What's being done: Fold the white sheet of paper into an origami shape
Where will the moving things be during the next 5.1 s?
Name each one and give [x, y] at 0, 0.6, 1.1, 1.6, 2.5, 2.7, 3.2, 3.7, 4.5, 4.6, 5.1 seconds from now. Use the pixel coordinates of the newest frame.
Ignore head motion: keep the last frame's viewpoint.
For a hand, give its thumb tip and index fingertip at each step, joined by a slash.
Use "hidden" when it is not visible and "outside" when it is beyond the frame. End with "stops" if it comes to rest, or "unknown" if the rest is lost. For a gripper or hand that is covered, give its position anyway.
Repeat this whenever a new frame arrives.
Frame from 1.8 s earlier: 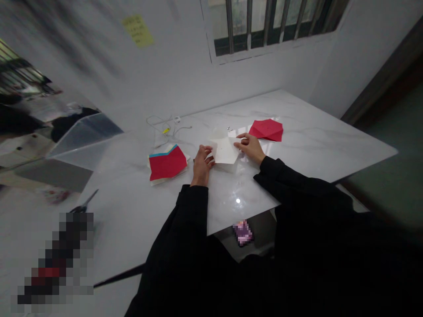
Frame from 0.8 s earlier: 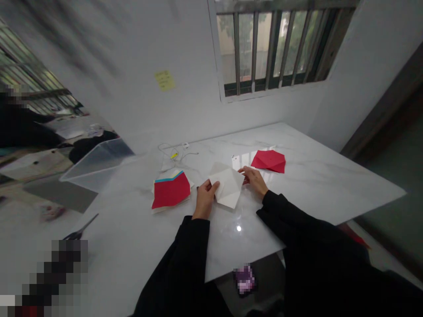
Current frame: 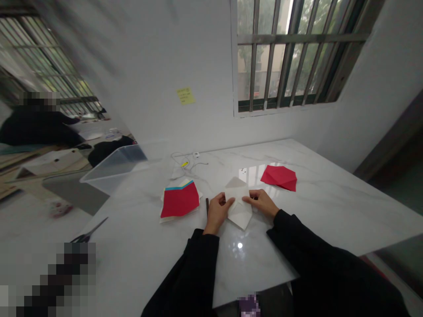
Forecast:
white folded paper sheet: [238, 203] [244, 198] [244, 197] [243, 196] [243, 195] [244, 195] [242, 193] [240, 186] [239, 189] stops
left hand: [237, 198]/[233, 196] [239, 195]/[237, 202] [240, 196]/[236, 202] [239, 195]/[236, 200] [243, 194]/[239, 197] [243, 194]/[239, 197] [242, 193]/[236, 196] [240, 186]/[234, 189] stops
right hand: [242, 199]/[244, 203] [246, 195]/[251, 200] [246, 195]/[251, 198] [246, 194]/[250, 198] [247, 194]/[250, 196] [247, 194]/[250, 196] [244, 192]/[249, 194] [244, 185]/[246, 188] [244, 189]/[250, 194] stops

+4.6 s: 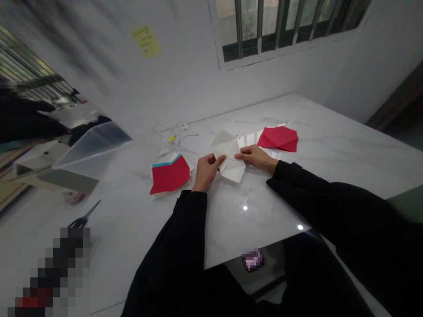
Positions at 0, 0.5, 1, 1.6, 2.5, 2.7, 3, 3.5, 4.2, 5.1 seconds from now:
right hand: [234, 156]/[241, 161] [233, 157]/[243, 162] [232, 157]/[244, 161] [233, 159]/[232, 163] [232, 161]/[232, 162] [232, 162]/[233, 164] stops

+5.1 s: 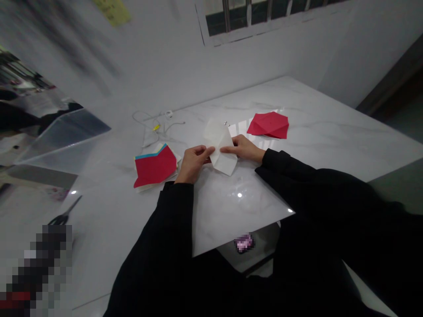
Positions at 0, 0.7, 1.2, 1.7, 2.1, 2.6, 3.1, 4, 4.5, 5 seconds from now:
white folded paper sheet: [220, 147] [222, 142] [222, 141] [222, 143] [218, 147] [209, 147] [219, 161] [212, 151] [205, 147] [209, 148]
left hand: [217, 147]/[211, 154] [220, 154]/[213, 160] [212, 155]/[212, 135] [216, 160]/[223, 143] [220, 149]/[209, 134] [210, 144]/[204, 138] [219, 152]/[216, 144] [213, 149]/[210, 142] [204, 145]/[202, 141] [208, 147]/[206, 143]
right hand: [220, 150]/[224, 153] [221, 145]/[223, 148] [220, 142]/[224, 146] [220, 146]/[224, 149] [218, 153]/[224, 156] [217, 148]/[228, 160] [220, 140]/[230, 152] [217, 149]/[229, 158] [221, 154]/[214, 137] [220, 157]/[216, 152]

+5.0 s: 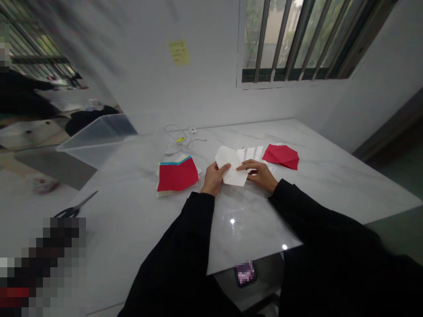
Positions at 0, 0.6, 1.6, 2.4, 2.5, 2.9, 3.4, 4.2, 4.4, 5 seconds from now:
white folded paper sheet: [231, 166] [230, 162] [229, 165] [229, 165] [229, 164] [231, 163] [234, 160] [231, 162] [231, 160] [237, 149]
left hand: [232, 164]/[229, 160] [235, 164]/[233, 162] [235, 163]/[232, 159] [234, 164]/[233, 159] [234, 163]/[232, 159] [239, 165]/[237, 163] [238, 162]/[238, 164] [235, 163]/[234, 161] stops
right hand: [241, 175]/[237, 170] [242, 168]/[246, 175] [243, 171]/[240, 168] [241, 178]/[237, 175] [241, 177]/[237, 174] [243, 168]/[242, 170] [243, 165]/[244, 167] [243, 165]/[244, 169] [243, 164]/[245, 172] [248, 159]/[249, 167]

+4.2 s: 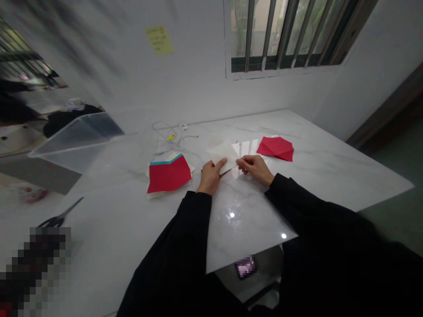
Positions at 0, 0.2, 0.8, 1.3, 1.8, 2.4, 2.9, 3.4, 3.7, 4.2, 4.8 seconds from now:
white folded paper sheet: [223, 158] [223, 156] [230, 144] [232, 141] [230, 140] [231, 150] [231, 155] [231, 158] [230, 159] [231, 161] [233, 162]
right hand: [236, 160]/[238, 165] [237, 159]/[239, 168] [241, 154]/[243, 162] [244, 152]/[245, 160] [242, 154]/[245, 157] [232, 166]/[235, 169] [238, 159]/[240, 159] [252, 143]/[249, 151] [241, 156]/[240, 153] [236, 161]/[237, 164] [236, 163]/[236, 165]

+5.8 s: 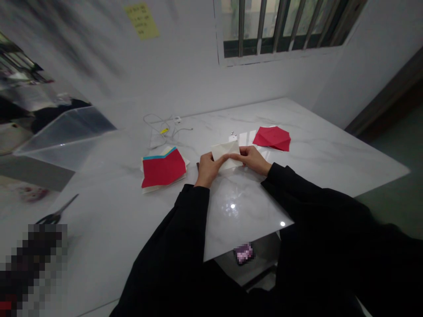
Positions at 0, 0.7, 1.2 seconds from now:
right hand: [229, 156]/[229, 158] [235, 145]/[233, 154] [230, 157]/[239, 165]

